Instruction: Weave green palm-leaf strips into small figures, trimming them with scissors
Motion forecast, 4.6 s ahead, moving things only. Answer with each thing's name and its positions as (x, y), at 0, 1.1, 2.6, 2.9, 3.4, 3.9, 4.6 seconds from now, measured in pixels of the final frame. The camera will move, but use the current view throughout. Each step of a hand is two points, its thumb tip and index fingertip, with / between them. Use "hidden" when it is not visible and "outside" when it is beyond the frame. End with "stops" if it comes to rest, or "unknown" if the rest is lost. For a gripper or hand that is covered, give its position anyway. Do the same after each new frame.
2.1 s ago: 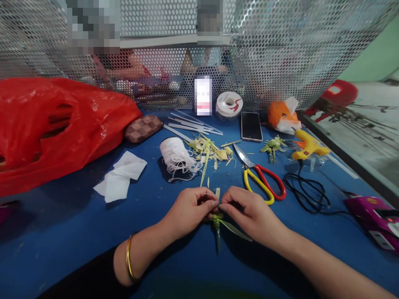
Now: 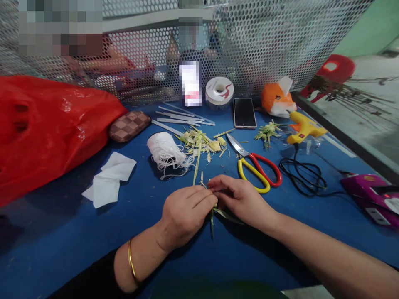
woven green palm-leaf figure: (212, 212) (211, 206) (212, 203) (213, 203) (213, 203) (215, 206) (216, 206)
left hand: (212, 201)/(219, 203) (207, 194)/(213, 195) (201, 193)/(211, 194) (199, 195)/(207, 197) (203, 194)/(211, 193) (205, 196)/(202, 202) (204, 200)/(207, 204)
right hand: (217, 194)/(207, 188) (214, 193)/(208, 194) (233, 197)/(230, 204) (244, 203)/(240, 210) (226, 195)/(229, 200) (219, 189)/(228, 193) (216, 190)/(223, 195)

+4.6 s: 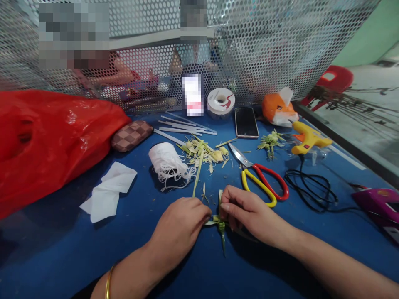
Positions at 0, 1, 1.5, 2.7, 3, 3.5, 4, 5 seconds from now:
left hand: (207, 215)/(211, 220) (205, 216)/(205, 223) (209, 212)/(211, 221) (209, 216)/(215, 224) (209, 214)/(213, 222) (210, 214)/(212, 223) (214, 215)/(217, 215) (218, 212)/(212, 213)

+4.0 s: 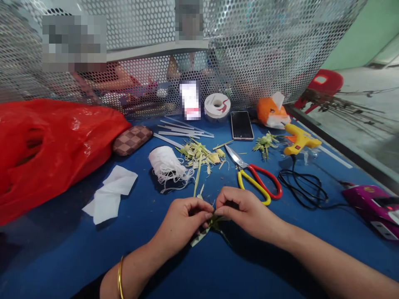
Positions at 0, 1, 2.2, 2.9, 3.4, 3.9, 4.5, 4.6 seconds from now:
woven green palm-leaf figure: (214, 223) (216, 220) (212, 215) (210, 212) (212, 210) stops
left hand: (211, 214)/(214, 214) (215, 211)/(210, 212) (207, 208)/(212, 212) (205, 203)/(209, 209) (207, 203)/(212, 206) (204, 203)/(210, 205) (202, 202)/(210, 206) (201, 202)/(208, 206)
right hand: (216, 209)/(220, 214) (218, 204)/(219, 212) (217, 204)/(206, 201) (218, 204)/(208, 200) (216, 201)/(205, 200) (221, 196)/(219, 201) (223, 198)/(220, 204) (227, 199)/(223, 205)

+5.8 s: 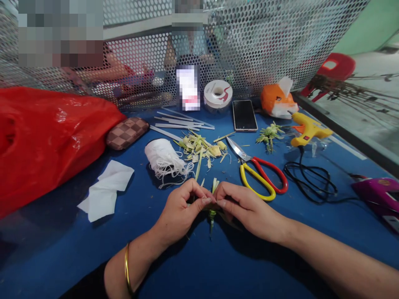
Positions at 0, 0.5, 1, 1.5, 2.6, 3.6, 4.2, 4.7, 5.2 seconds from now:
left hand: (211, 196)/(204, 201) (207, 200)/(208, 207) (209, 199)/(207, 202) (211, 198)/(208, 201) (207, 205)/(217, 203) (211, 206)/(212, 212) (214, 205)/(213, 210) (211, 204)/(212, 212) unknown
right hand: (216, 198)/(223, 209) (221, 206)/(224, 215) (215, 198)/(220, 204) (210, 205)/(212, 213) (216, 198)/(213, 203) (214, 205)/(209, 207) unknown

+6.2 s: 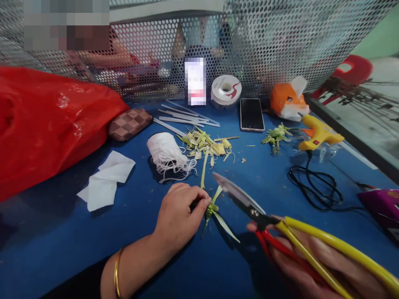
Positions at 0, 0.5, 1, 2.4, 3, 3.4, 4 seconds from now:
scissors with red and yellow handles: (274, 227) (277, 244) (270, 240) (289, 239) (271, 201) (271, 208) (271, 208)
left hand: (207, 199)/(208, 203) (207, 196)/(208, 202) (207, 197)/(208, 202) (200, 190)/(199, 196) (224, 178)/(220, 190) (209, 181)/(211, 188) (210, 193)/(207, 196)
right hand: (297, 236)/(267, 243) (306, 229)/(263, 257) (297, 231)/(258, 257) (296, 255)/(258, 229) (264, 204)/(265, 196) (210, 177)/(213, 181) (226, 159)/(224, 146)

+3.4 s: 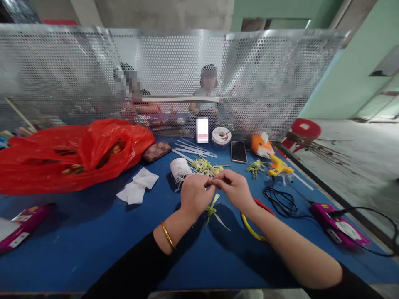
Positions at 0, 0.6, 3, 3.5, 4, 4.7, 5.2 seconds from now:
woven green palm-leaf figure: (211, 211) (211, 211) (214, 194) (215, 195) (212, 191) (209, 188) (220, 194)
scissors with red and yellow handles: (254, 219) (254, 219) (254, 219) (254, 219) (254, 219) (234, 178) (230, 180)
left hand: (211, 184)/(212, 189) (211, 194)/(210, 196) (217, 189)/(215, 191) (217, 189)/(215, 191) (215, 186)/(213, 187) (211, 183)/(210, 182) (222, 194)/(220, 194)
right hand: (212, 180)/(214, 183) (221, 175)/(220, 168) unknown

